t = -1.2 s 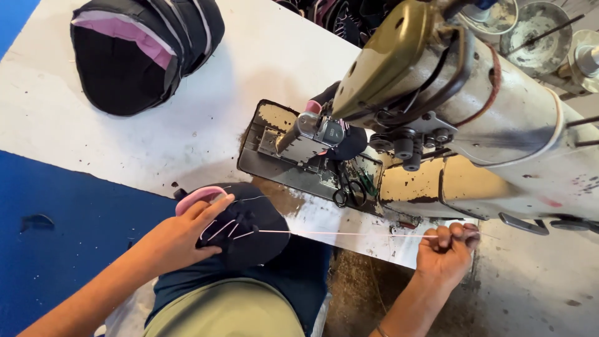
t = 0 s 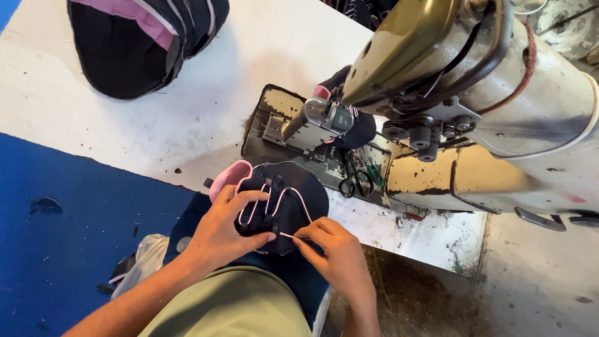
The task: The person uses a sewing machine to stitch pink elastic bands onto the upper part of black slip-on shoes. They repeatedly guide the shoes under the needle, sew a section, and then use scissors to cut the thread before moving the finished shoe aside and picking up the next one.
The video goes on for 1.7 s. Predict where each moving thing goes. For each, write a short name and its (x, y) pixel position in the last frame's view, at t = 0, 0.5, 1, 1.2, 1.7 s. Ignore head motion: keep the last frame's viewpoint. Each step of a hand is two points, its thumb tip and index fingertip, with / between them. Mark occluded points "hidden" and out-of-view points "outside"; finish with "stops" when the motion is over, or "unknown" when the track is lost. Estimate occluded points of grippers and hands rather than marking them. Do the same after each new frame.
black shoe upper with pink lining: (273, 204) (274, 214) (268, 223) (279, 222) (275, 219)
pink elastic cord: (284, 208) (277, 212) (297, 236) (293, 237) (285, 237)
left hand: (270, 239)/(265, 196) (263, 223)/(264, 196) (250, 227)/(259, 191) (252, 234)/(268, 195) (270, 223)/(274, 207)
right hand: (297, 241)/(299, 236) (276, 243)/(281, 227) (415, 196)/(407, 203) (376, 200)/(369, 200) (297, 217)/(298, 211)

